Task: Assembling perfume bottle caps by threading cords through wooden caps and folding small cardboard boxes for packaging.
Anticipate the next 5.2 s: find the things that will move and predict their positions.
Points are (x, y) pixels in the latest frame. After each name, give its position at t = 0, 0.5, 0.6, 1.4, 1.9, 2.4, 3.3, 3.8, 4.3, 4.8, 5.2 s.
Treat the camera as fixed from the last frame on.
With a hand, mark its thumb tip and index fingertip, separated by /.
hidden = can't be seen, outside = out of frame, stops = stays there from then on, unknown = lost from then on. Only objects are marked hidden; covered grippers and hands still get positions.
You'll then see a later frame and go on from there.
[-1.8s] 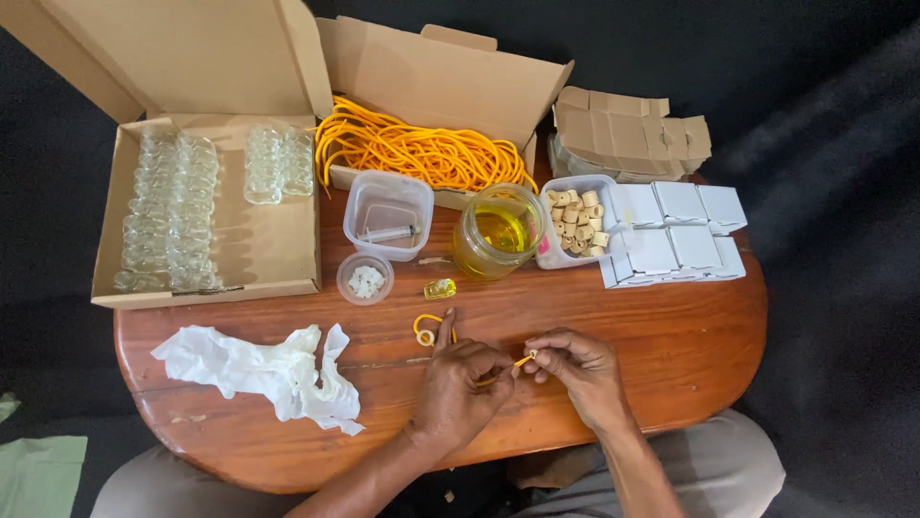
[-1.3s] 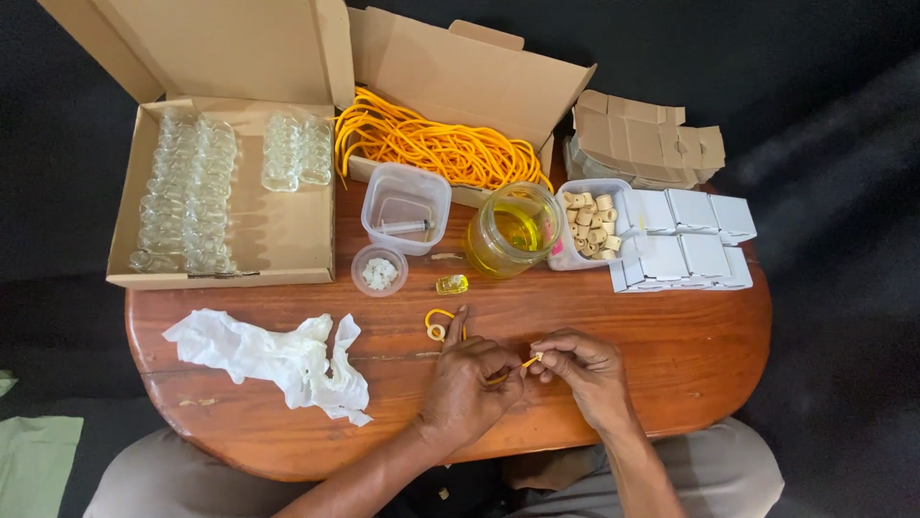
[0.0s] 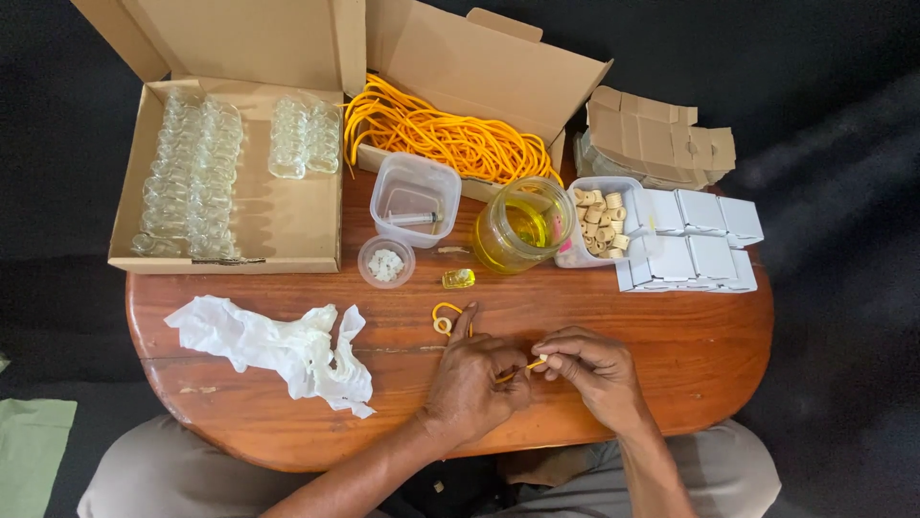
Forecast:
left hand: (513, 379)/(518, 383) (516, 376)/(516, 382) (515, 378)/(516, 384) (523, 363)/(528, 369) (522, 358)/(534, 355) (520, 360)/(522, 368) (524, 366)/(531, 370) (527, 363)/(537, 365) (520, 366)/(528, 370) stops

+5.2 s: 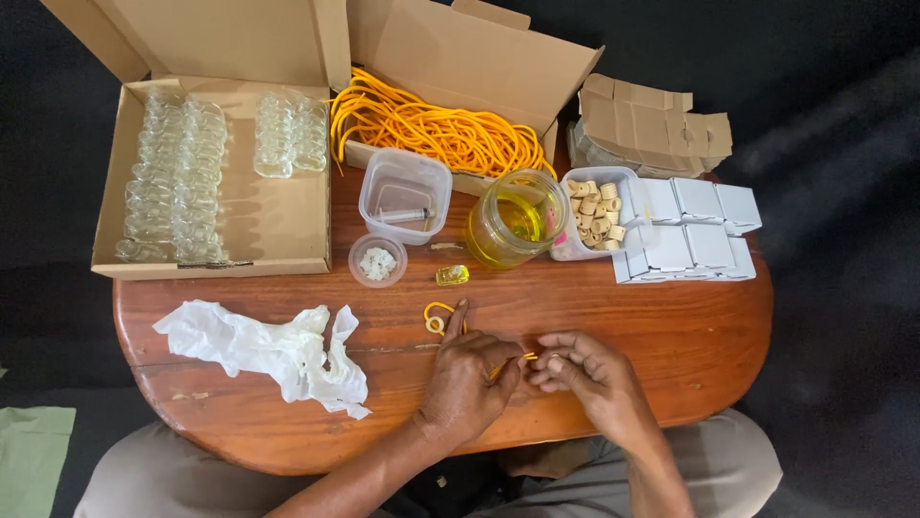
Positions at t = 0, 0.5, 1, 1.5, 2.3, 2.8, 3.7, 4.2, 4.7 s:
orange cord: (503, 367) (499, 365) (501, 367) (503, 369) (501, 378) (505, 370) (622, 388) (562, 359) (565, 341)
wooden bottle cap: (434, 324) (434, 324) (434, 324) (434, 324) (434, 324) (434, 324) (510, 373) (511, 349) (512, 337)
small wooden bead: hidden (547, 355) (541, 355) (541, 356) (529, 360) (531, 360) (525, 371) (531, 353) (535, 339)
left hand: (517, 361)/(525, 358) (517, 355)/(527, 354) (522, 357)/(534, 349) (520, 360)/(533, 352) (516, 365)/(513, 376) (530, 365)/(537, 355) (530, 372)/(527, 372) (534, 359)/(540, 348) (530, 344)/(531, 338)
right hand: (550, 360)/(537, 345) (550, 361)/(541, 350) (541, 364)/(538, 349) (537, 365)/(539, 353) (530, 367)/(528, 359) (538, 363)/(537, 359) (755, 376)/(736, 385) (561, 370)/(550, 326) (543, 340)/(539, 349)

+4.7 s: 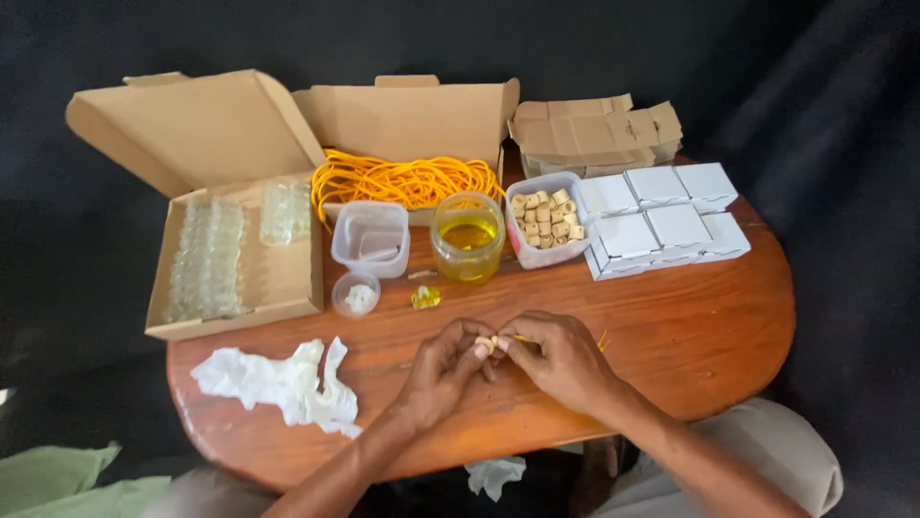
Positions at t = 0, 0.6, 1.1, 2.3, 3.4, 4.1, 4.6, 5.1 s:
orange cord: (523, 340) (522, 360) (527, 366) (538, 359) (527, 366) (572, 317) (571, 317) (564, 318)
wooden bottle cap: (483, 345) (491, 356) (502, 369) (498, 368) (498, 364) (502, 339) (514, 332) (511, 332)
small wooden bead: (494, 341) (504, 356) hidden (515, 364) (507, 364) (517, 340) stops
left hand: (487, 346)/(493, 342) (494, 345)/(495, 355) (513, 375)/(513, 376) (506, 372)/(511, 364) (499, 364)/(490, 382) (669, 417)/(675, 380) (463, 346)/(455, 313) (443, 310)/(428, 282)
right hand: (500, 340)/(501, 351) (500, 370)/(504, 345) (519, 359)/(514, 366) (527, 366)/(524, 366) (495, 373)/(489, 355) (500, 342)/(502, 331) (508, 337)/(511, 330) (507, 339)/(504, 326)

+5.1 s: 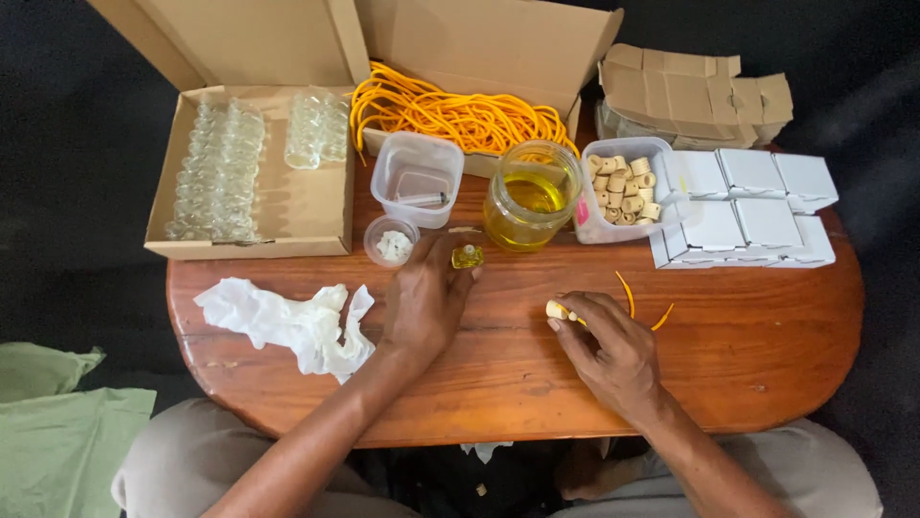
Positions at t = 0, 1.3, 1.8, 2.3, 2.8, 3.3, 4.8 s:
orange cord: (630, 305) (551, 315) (552, 318) (559, 345) (561, 348) (568, 339) (564, 350)
wooden bottle cap: (556, 309) (530, 314) (535, 315) stops
small wooden bead: (572, 317) (549, 313) (553, 315) (557, 318) (561, 321) (557, 316) (552, 323)
small glass bottle of yellow perfume: (466, 258) (517, 325) stops
left hand: (482, 275)/(469, 240) (523, 333)/(534, 310) stops
right hand: (556, 318)/(557, 304) (529, 322)/(522, 307) (539, 322)/(527, 310) (527, 329)/(552, 322) (530, 334)/(542, 321) (538, 344)/(521, 305) (521, 342)/(516, 297)

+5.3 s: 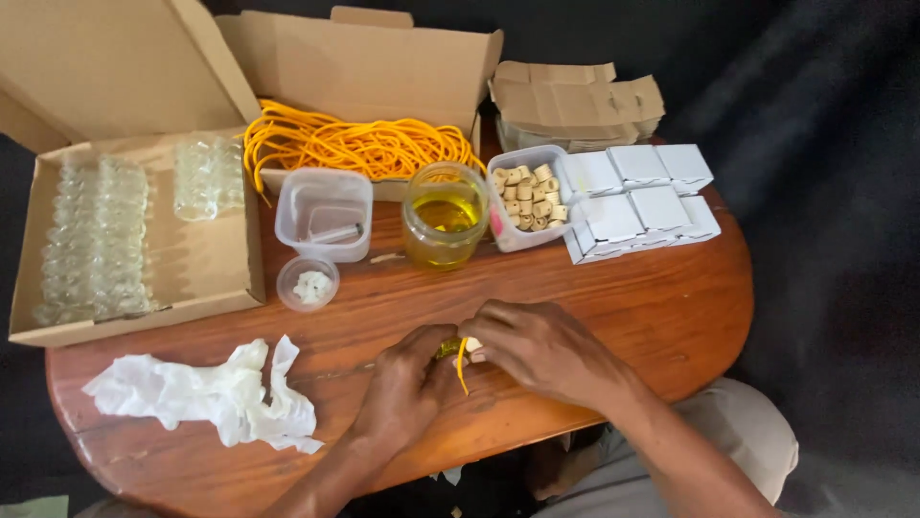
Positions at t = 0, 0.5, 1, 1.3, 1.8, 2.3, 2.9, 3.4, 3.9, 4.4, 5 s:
orange cord: (461, 363) (457, 339) (503, 301) (486, 314) (471, 322) (464, 324) (509, 301) (489, 312) (493, 319) (488, 319) (515, 315)
wooden bottle cap: (473, 345) (468, 344) (458, 323) (458, 328) (448, 320) (427, 322) (443, 328) (425, 314) stops
small wooden bead: (480, 328) (475, 318) (470, 310) (469, 313) (455, 312) (440, 317) (458, 320) (444, 311) (442, 319) (449, 314) hidden
small glass bottle of yellow perfume: (448, 348) (447, 347) (441, 333) (440, 335) (429, 325) hidden hidden hidden (414, 328) (419, 323) hidden
left hand: (448, 360)/(458, 336) (460, 357)/(463, 334) (449, 344)/(453, 325) (452, 345)/(454, 325) (446, 334)/(442, 309) (433, 326)/(434, 304) (452, 337)/(448, 315) (435, 325)/(428, 292) (435, 328)/(423, 285) (436, 332)/(423, 288) (416, 332)/(426, 314)
right hand: (476, 348)/(464, 333) (463, 349)/(487, 350) (529, 280)/(525, 287) (502, 316)/(484, 270) (476, 330)/(461, 321) (482, 330)/(495, 341) (563, 282)/(561, 293) (608, 297)/(601, 291) unknown

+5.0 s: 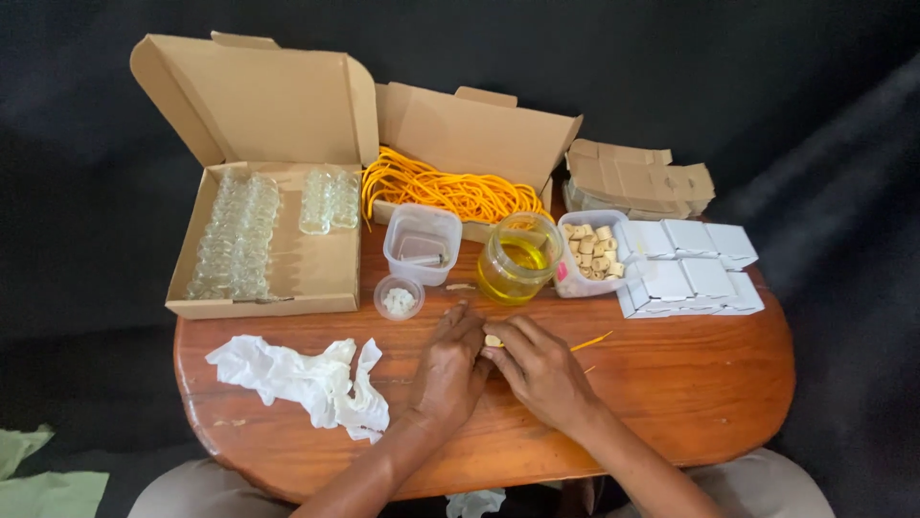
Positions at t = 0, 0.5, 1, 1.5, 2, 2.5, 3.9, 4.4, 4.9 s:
orange cord: (578, 347) (576, 359) (532, 345) (540, 331) stops
wooden bottle cap: (493, 341) (480, 322) (477, 311) stops
foldable cardboard box blank: (638, 174) (638, 174) (638, 174) (652, 172) (623, 375) (503, 417) (455, 399) (461, 396) (463, 384)
left hand: (479, 355)/(491, 340) (466, 346)/(475, 312) (477, 325)/(475, 293) (465, 342)/(471, 288) (491, 342)/(518, 320) (440, 433)/(427, 387) (446, 447)/(419, 427) (448, 421)/(406, 369) (450, 396)/(411, 355)
right hand: (490, 349)/(484, 329) (484, 334)/(478, 324) (613, 198)/(620, 168) (595, 162)/(590, 166) (768, 472)/(699, 437) (609, 441)/(576, 445) (461, 458)/(480, 346) (466, 446)/(470, 361) (472, 413)/(472, 360)

